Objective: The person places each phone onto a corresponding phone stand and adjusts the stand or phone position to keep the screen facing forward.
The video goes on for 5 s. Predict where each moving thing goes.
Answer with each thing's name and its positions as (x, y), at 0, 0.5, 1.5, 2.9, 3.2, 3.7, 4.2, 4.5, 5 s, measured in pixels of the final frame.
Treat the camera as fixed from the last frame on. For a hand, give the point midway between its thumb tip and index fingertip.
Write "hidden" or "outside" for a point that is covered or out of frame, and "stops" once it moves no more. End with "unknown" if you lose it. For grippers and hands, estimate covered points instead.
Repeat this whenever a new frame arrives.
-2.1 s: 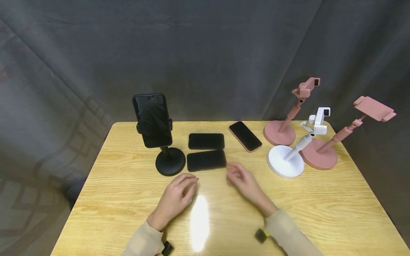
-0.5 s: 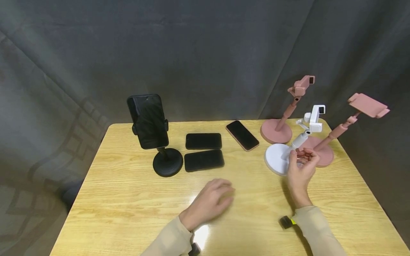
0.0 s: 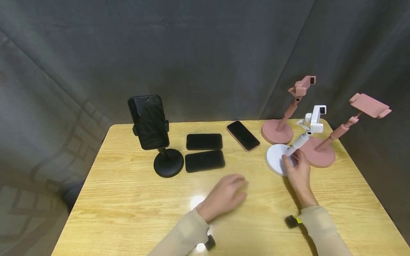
white phone stand: (297, 146) (296, 146) (274, 151) (259, 160) (255, 162) (249, 165) stops
left hand: (251, 190) (256, 184) (261, 185) (247, 191) (244, 193) (238, 196) (212, 175) (211, 174) (218, 170)
right hand: (292, 153) (288, 153) (269, 162) (287, 134) (279, 133) (270, 138) stops

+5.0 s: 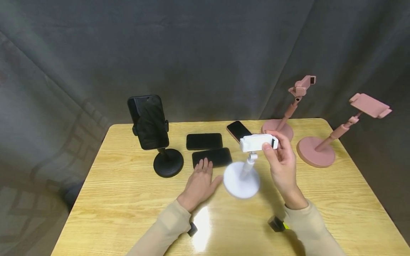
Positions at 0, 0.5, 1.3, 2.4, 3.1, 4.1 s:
white phone stand: (249, 166) (248, 166) (247, 165) (244, 166) (227, 168) (209, 162)
black smartphone: (212, 158) (222, 156) (231, 155) (235, 154) stops
left hand: (218, 170) (229, 168) (239, 171) (244, 200) (229, 204) (212, 192)
right hand: (270, 139) (268, 139) (267, 137) (263, 139) (241, 143) (220, 136)

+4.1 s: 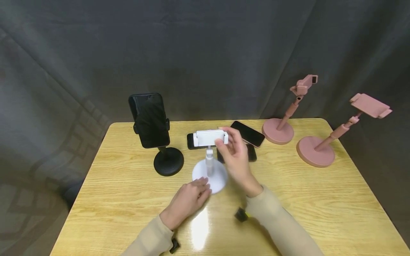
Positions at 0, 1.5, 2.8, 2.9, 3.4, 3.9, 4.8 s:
white phone stand: (209, 161) (199, 143) stops
left hand: (212, 191) (203, 172) (204, 171) (204, 172) (207, 179) (213, 192) (218, 202)
right hand: (221, 135) (207, 115) (208, 114) (208, 114) (217, 129) (224, 139) (230, 150)

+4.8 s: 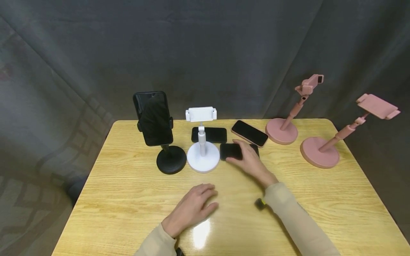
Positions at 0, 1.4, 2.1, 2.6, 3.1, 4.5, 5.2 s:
black smartphone: (239, 152) (241, 156) (237, 163) (234, 170) (229, 175) (228, 176) (225, 180)
left hand: (220, 201) (221, 200) (222, 200) (222, 194) (226, 190) (220, 187) (217, 188)
right hand: (233, 150) (231, 156) (231, 162) (232, 165) (230, 167) (239, 162) (238, 164)

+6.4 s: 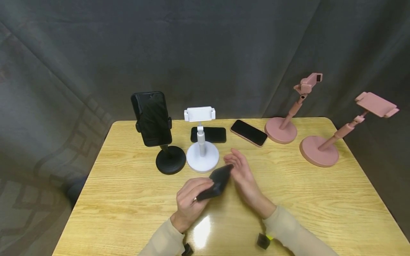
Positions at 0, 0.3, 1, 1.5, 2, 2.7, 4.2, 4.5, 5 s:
black smartphone: (215, 183) (214, 184) (209, 187) (210, 184) (213, 182) (215, 184) (221, 186) (222, 186) (225, 186)
left hand: (215, 189) (215, 189) (214, 186) (216, 182) (217, 182) (219, 183) (224, 195) (225, 195) (210, 178)
right hand: (233, 160) (231, 163) (225, 173) (215, 178) (214, 178) (213, 178) (222, 180) (223, 180) (225, 178)

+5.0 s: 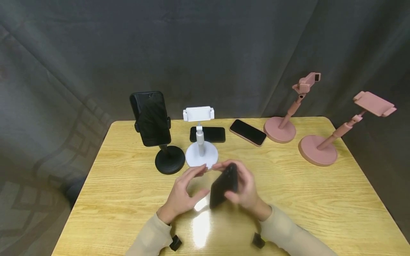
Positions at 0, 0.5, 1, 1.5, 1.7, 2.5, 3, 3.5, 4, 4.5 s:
white phone stand: (201, 139) (201, 139) (201, 139) (201, 139) (200, 139) (204, 142) (207, 148) (210, 154) stops
black smartphone: (224, 186) (223, 187) (223, 188) (222, 189) (222, 188) (221, 185) (230, 174) (234, 164) (225, 143) (218, 133)
left hand: (209, 177) (192, 151) (188, 131) (188, 114) (188, 112) (194, 114) (199, 122) (201, 128) stops
right hand: (224, 177) (223, 179) (222, 180) (222, 181) (221, 181) (221, 176) (231, 163) (235, 152) (223, 127) (214, 114)

